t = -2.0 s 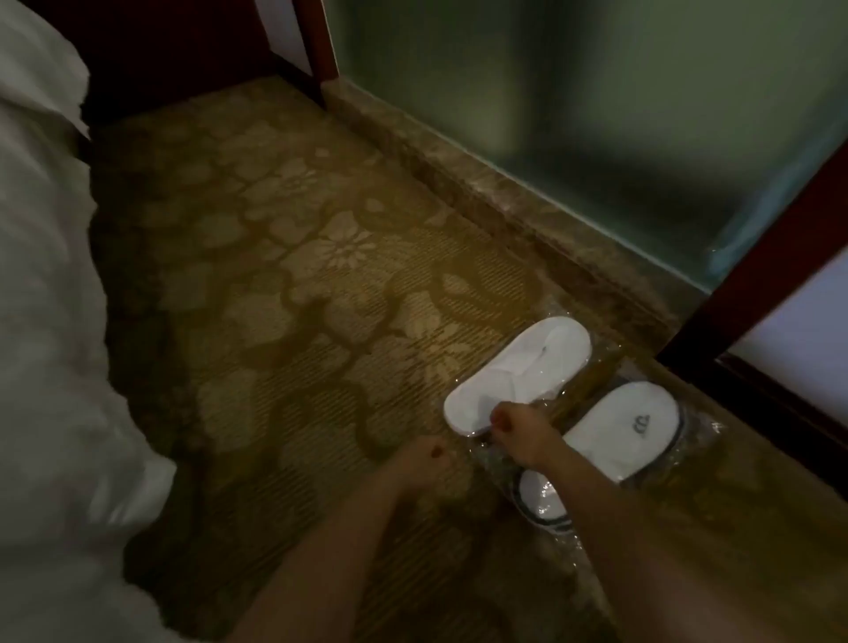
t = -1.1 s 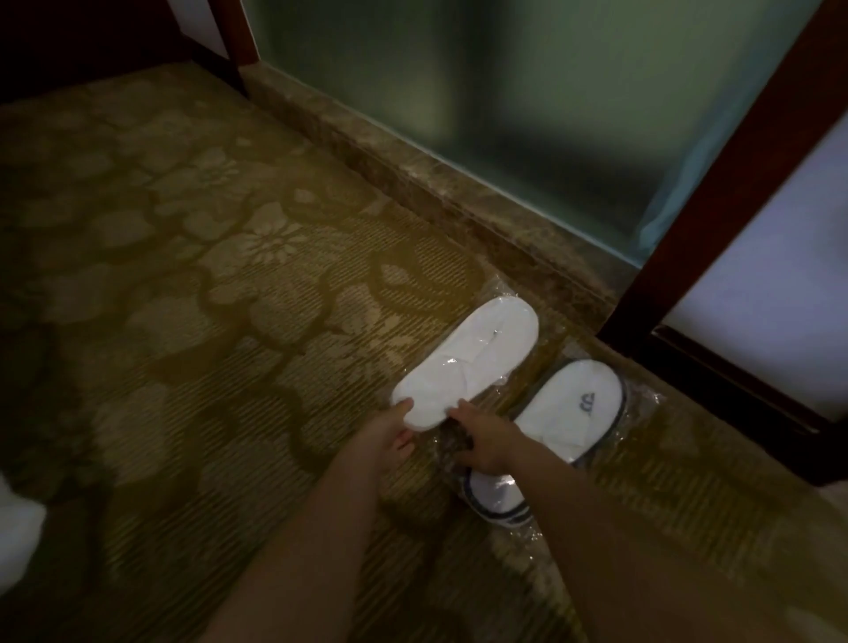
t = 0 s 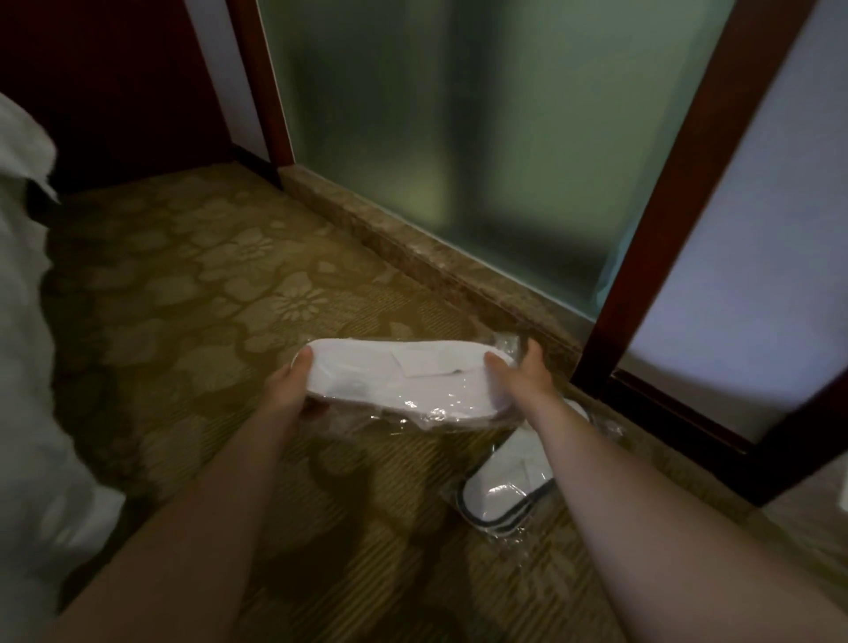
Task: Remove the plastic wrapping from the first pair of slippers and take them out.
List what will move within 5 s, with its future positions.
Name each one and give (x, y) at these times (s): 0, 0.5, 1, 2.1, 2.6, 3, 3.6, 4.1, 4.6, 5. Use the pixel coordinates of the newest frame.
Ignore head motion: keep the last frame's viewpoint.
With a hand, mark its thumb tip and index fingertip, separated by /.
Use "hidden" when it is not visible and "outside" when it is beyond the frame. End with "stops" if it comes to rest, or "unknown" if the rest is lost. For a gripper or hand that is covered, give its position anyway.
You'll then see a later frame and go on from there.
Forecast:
white slipper with folded strap: (408, 375) (419, 329) (383, 326) (325, 326) (302, 335) (330, 330) (326, 326) (311, 327) (343, 318) (352, 320)
white slipper with flower logo: hidden hidden (395, 374) (316, 348) (295, 358) (347, 382) (349, 378) (334, 363) (364, 369) (369, 374)
clear plastic wrapper of the white slippers: (408, 387) (414, 337) (375, 335) (310, 332) (301, 346) (323, 342) (321, 338) (327, 339) (338, 335) (341, 337)
left hand: (310, 348)/(315, 360) (362, 315)/(368, 333) (400, 342)/(387, 349) (366, 339)/(341, 345) (337, 340)/(305, 353) (352, 346)/(331, 350) (345, 341)/(335, 347) (325, 330)/(322, 340) (355, 332)/(352, 338) (359, 334)/(361, 342)
right hand: (487, 352)/(526, 340) (494, 336)/(521, 351) (440, 341)/(446, 348) (390, 374)/(403, 387) (432, 352)/(441, 368) (423, 353)/(435, 381) (438, 369)/(442, 385) (448, 359)/(455, 373) (431, 356)/(426, 363) (431, 336)/(428, 339)

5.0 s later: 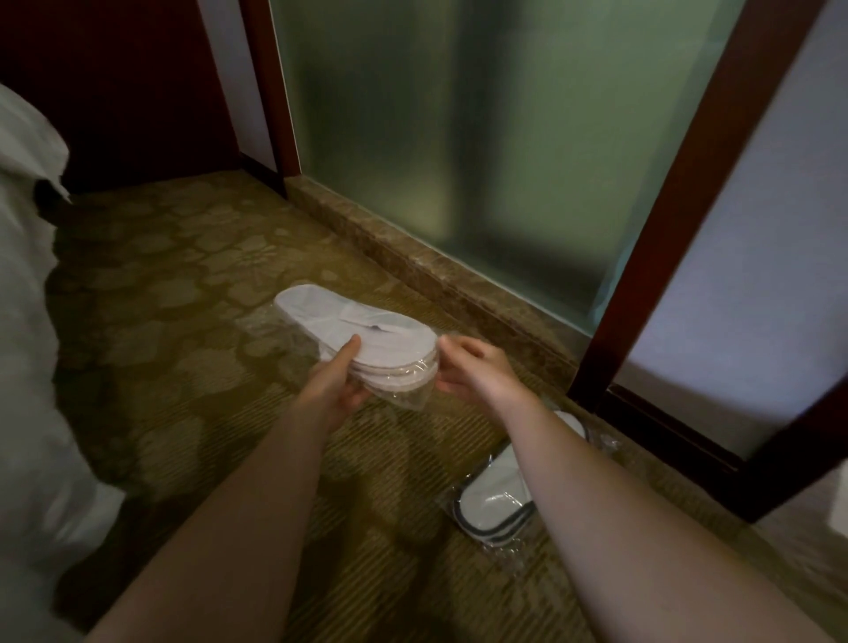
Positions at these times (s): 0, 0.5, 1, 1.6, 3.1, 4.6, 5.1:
white slipper with folded strap: (358, 326) (346, 318) (336, 330) (360, 325) (343, 320) (475, 378) (514, 386)
white slipper with flower logo: (372, 379) (367, 375) (353, 379) (374, 381) (365, 384) (477, 413) (512, 416)
clear plastic wrapper of the white slippers: (347, 342) (339, 334) (332, 344) (349, 340) (326, 333) (433, 385) (402, 385)
left hand: (365, 340)/(366, 348) (361, 337)/(350, 339) (345, 339)/(345, 347) (367, 341)/(368, 344) (332, 330)/(318, 338) (321, 383)/(328, 396) (308, 381)/(313, 378)
right hand: (436, 344)/(432, 347) (442, 342)/(447, 341) (431, 362)/(428, 364) (427, 356)/(432, 369) (419, 357)/(420, 361) (549, 367)/(550, 376) (596, 382)/(605, 406)

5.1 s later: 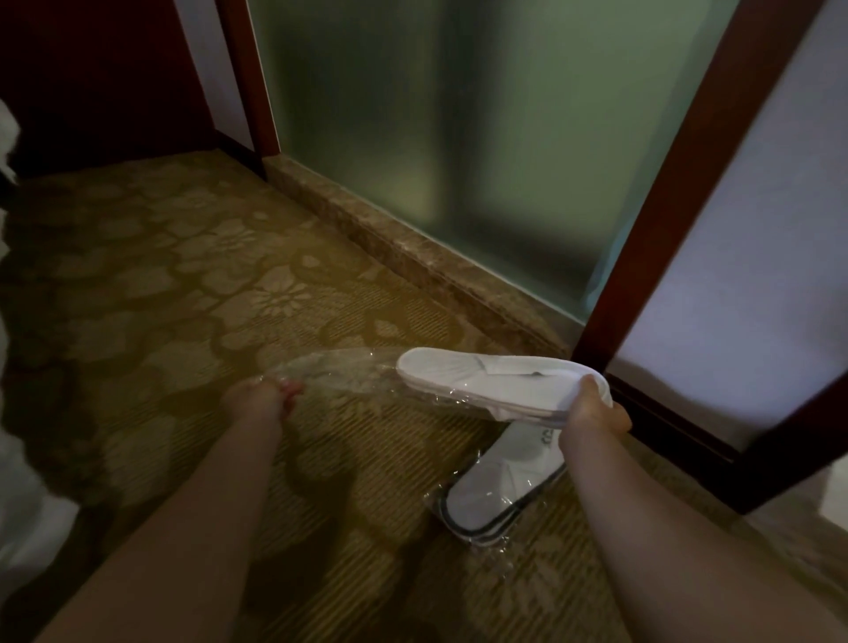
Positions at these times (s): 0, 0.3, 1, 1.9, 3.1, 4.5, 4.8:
white slipper with folded strap: (504, 379) (513, 384) (554, 357) (535, 364) (369, 419) (286, 556) (261, 594)
white slipper with flower logo: (501, 411) (508, 414) (525, 368) (510, 377) (345, 487) (188, 495) (203, 507)
clear plastic wrapper of the white slippers: (384, 381) (383, 375) (385, 363) (426, 388) hidden (424, 386) (424, 386)
left hand: (282, 378)/(286, 376) (275, 377)/(284, 374) (304, 392)/(303, 375) (398, 444)/(412, 450) (393, 404)/(371, 386) (207, 446)/(211, 426) (210, 463)/(222, 446)
right hand: (589, 375)/(599, 399) (599, 386)/(610, 413) (596, 409)/(602, 437) (577, 408)/(583, 427) (429, 338)/(431, 343) (359, 467)/(345, 440) (346, 501)/(348, 496)

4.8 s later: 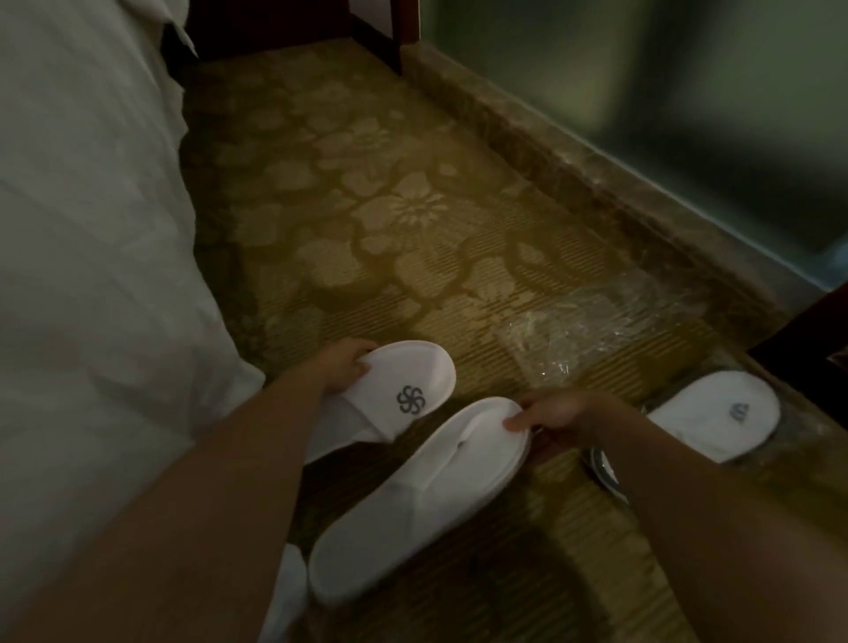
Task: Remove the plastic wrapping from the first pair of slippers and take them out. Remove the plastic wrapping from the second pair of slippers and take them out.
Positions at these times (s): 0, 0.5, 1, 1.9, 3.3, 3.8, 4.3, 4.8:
white slipper with folded strap: (421, 496) (396, 507) (410, 487) stops
white slipper with flower logo: (375, 403) (375, 411) (396, 405) (405, 419) (405, 419) (405, 419) hidden hidden
pair of dark-trimmed slippers: (696, 427) (696, 427) (696, 427) (697, 440) (662, 400) (549, 383) (534, 381) (463, 372)
clear plastic wrapper of the dark-trimmed slippers: (702, 431) (702, 431) (702, 431) (709, 448) (684, 412) (577, 384) (560, 382) (496, 380)
left hand: (367, 361)/(374, 347) (361, 384)/(364, 359) (413, 382)/(401, 352) (668, 430)/(635, 406) (661, 390)/(650, 372) (576, 307)/(553, 321) (582, 255)/(549, 285) (502, 251)/(460, 273)
right hand: (501, 428)/(496, 423) (476, 457)/(478, 451) (485, 411)/(494, 411) (739, 444)/(765, 434) (767, 352)/(788, 362) (646, 313)/(638, 297) (644, 299)/(689, 223) (674, 280)/(664, 249)

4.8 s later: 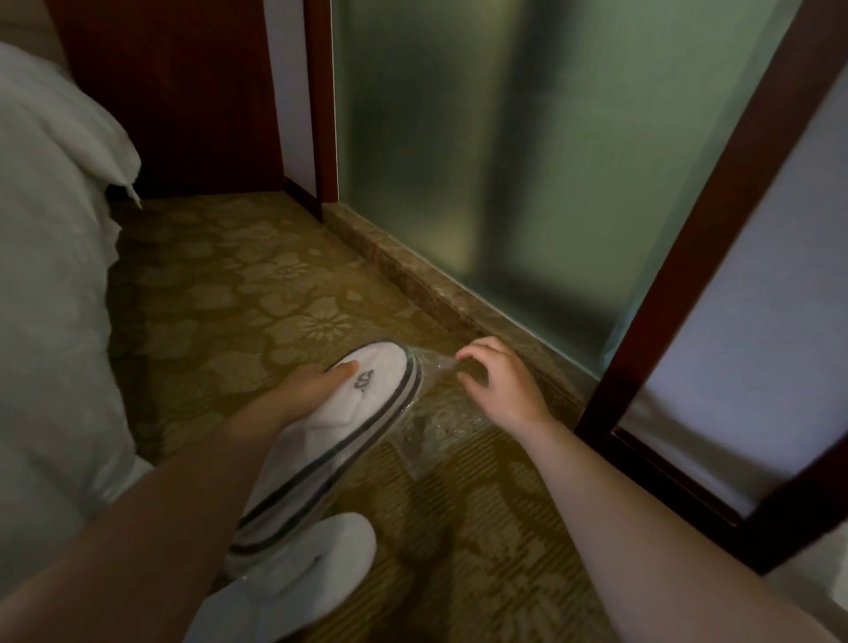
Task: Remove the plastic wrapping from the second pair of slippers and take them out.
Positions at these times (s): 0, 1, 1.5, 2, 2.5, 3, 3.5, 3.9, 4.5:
pair of dark-trimmed slippers: (325, 444) (341, 450) (352, 457) (363, 460) (365, 451) (344, 455) stops
clear plastic wrapper of the dark-trimmed slippers: (338, 441) (354, 447) (359, 456) (371, 458) (381, 447) (360, 453) stops
left hand: (356, 357)/(334, 375) (377, 377)/(356, 386) (398, 399)/(376, 412) (413, 404)/(393, 403) (402, 374)/(390, 413) (394, 387)/(366, 407) (399, 393)/(368, 419) (395, 396)/(369, 419) (381, 386)/(360, 421)
right hand: (456, 373)/(452, 355) (476, 360)/(469, 363) (434, 409)/(445, 388) (471, 387)/(464, 391) (508, 384)/(501, 389) (482, 386)/(477, 401) (464, 404)/(456, 402) (461, 398)/(450, 399) (470, 404)/(463, 405)

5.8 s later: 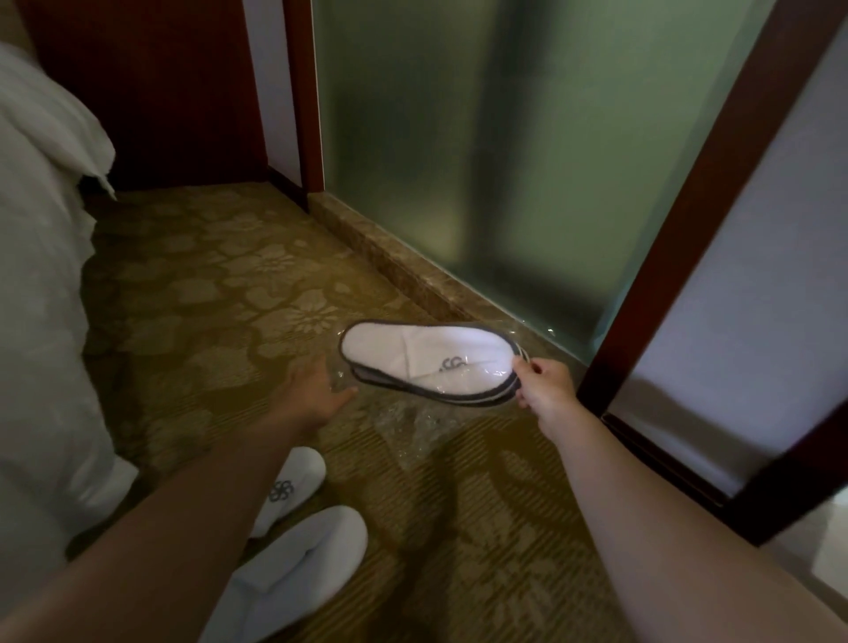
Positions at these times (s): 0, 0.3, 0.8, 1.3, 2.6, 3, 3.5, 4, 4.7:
pair of dark-trimmed slippers: (432, 361) (441, 333) (410, 337) (445, 339) (586, 373) (553, 343) (552, 370) (543, 388) (491, 409)
clear plastic wrapper of the dark-trimmed slippers: (429, 363) (433, 337) (389, 333) (400, 330) (374, 377) (450, 392) (497, 439) (511, 487) (501, 486)
left hand: (358, 387)/(322, 354) (396, 354)/(362, 373) (354, 323)/(348, 333) (357, 322)/(358, 334) (289, 382)/(297, 390) (387, 404)/(396, 412) (452, 464)/(464, 473) (469, 523)/(471, 534) (442, 413)/(426, 397)
right hand: (517, 359)/(506, 371) (522, 358)/(516, 367) (509, 358)/(503, 369) (520, 352)/(532, 355) (640, 393)/(663, 417) (588, 385)/(616, 397) (586, 412)/(606, 424) (579, 422)/(596, 433) (555, 388)/(560, 397)

